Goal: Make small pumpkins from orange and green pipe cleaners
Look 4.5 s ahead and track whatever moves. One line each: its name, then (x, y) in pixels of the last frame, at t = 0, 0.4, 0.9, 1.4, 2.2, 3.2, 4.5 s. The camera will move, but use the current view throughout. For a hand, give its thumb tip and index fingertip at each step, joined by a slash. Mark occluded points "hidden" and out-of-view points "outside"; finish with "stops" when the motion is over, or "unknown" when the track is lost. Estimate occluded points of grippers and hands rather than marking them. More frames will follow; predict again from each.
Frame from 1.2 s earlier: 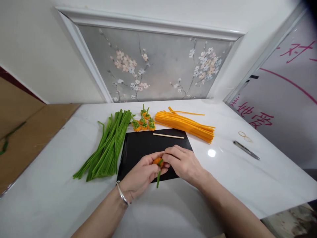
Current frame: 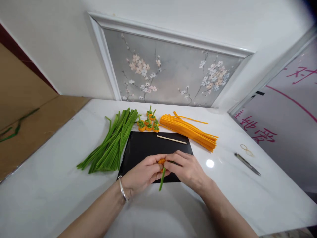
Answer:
left hand: (169, 166)/(175, 158) (169, 161)/(174, 153) (168, 159)/(171, 153) (168, 160)/(170, 156) (165, 160)/(169, 155) (163, 161)/(169, 155) (171, 169)/(174, 167)
right hand: (169, 165)/(165, 167) (172, 161)/(164, 162) (174, 156)/(169, 156) (171, 157)/(167, 159) (170, 154)/(173, 165) (169, 166)/(171, 173) (169, 163)/(162, 167)

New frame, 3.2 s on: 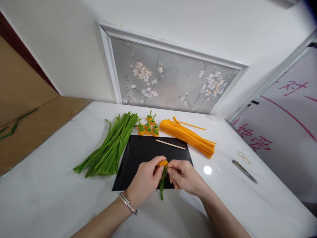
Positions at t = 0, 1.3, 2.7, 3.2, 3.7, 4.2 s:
orange pipe-cleaner pumpkin with green stem: (163, 165) (162, 171) (161, 160) (159, 161) (162, 164) (162, 164)
left hand: (163, 166)/(168, 161) (171, 175)/(174, 172) (161, 156)/(165, 153) (159, 153)/(164, 151) (162, 160)/(167, 156) (160, 159)/(166, 156)
right hand: (169, 171)/(171, 178) (170, 168)/(162, 172) (167, 169)/(158, 169) (169, 168)/(161, 169) (173, 163)/(166, 164) (168, 166)/(167, 166)

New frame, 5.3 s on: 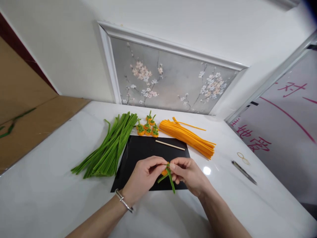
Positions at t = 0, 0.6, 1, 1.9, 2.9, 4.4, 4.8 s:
orange pipe-cleaner pumpkin with green stem: (166, 171) (164, 172) (162, 174) (163, 167) (163, 168) (166, 167) (163, 161)
left hand: (165, 165)/(170, 167) (163, 165)/(169, 169) (164, 164)/(167, 171) (159, 164)/(167, 163) (161, 162)/(165, 164) (165, 165)/(167, 162) (161, 160)/(161, 159)

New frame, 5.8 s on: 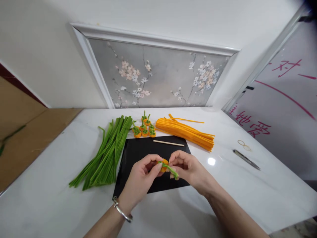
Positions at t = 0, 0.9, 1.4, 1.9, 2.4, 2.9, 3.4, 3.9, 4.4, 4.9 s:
left hand: (163, 164)/(165, 162) (162, 165)/(167, 165) (165, 166)/(165, 168) (164, 166)/(165, 169) (160, 164)/(164, 166) (158, 161)/(159, 161) (162, 166)/(165, 168) (158, 164)/(164, 167) (161, 165)/(165, 169) (163, 163)/(163, 165)
right hand: (168, 167)/(171, 165) (167, 167)/(167, 165) (169, 168)/(166, 169) (166, 171)/(167, 169) (169, 166)/(165, 168) (169, 172)/(163, 174) (171, 166)/(165, 171) (170, 164)/(171, 171) (171, 168)/(165, 172) (173, 159)/(169, 161)

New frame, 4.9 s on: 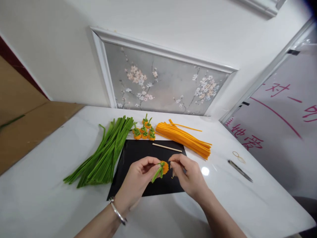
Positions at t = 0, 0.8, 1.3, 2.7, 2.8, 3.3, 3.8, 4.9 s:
left hand: (163, 165)/(163, 167) (164, 171)/(163, 172) (160, 171)/(165, 173) (160, 172)/(165, 168) (159, 172)/(165, 168) (159, 171)/(165, 170) (163, 170)/(163, 168) (164, 164)/(165, 164)
right hand: (173, 163)/(169, 164) (169, 168)/(166, 172) (170, 171)/(165, 174) (167, 170)/(165, 172) (167, 170)/(163, 171) (169, 170)/(164, 171) (170, 168)/(167, 170) (171, 172)/(165, 172)

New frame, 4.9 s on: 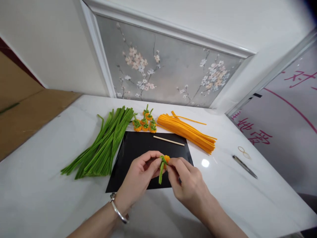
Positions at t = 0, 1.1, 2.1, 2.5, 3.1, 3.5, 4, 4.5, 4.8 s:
left hand: (164, 159)/(165, 158) (167, 162)/(168, 158) (164, 162)/(167, 160) (164, 166)/(168, 165) (163, 169)/(168, 168) (163, 168)/(168, 172) (163, 166)/(166, 164) (167, 168)/(169, 166) (166, 168)/(168, 167)
right hand: (171, 167)/(165, 167) (175, 167)/(167, 168) (174, 168)/(165, 169) (173, 170)/(167, 175) (172, 166)/(167, 169) (169, 164)/(170, 171) (168, 168)/(167, 168) (177, 165)/(169, 164) (176, 169)/(166, 167)

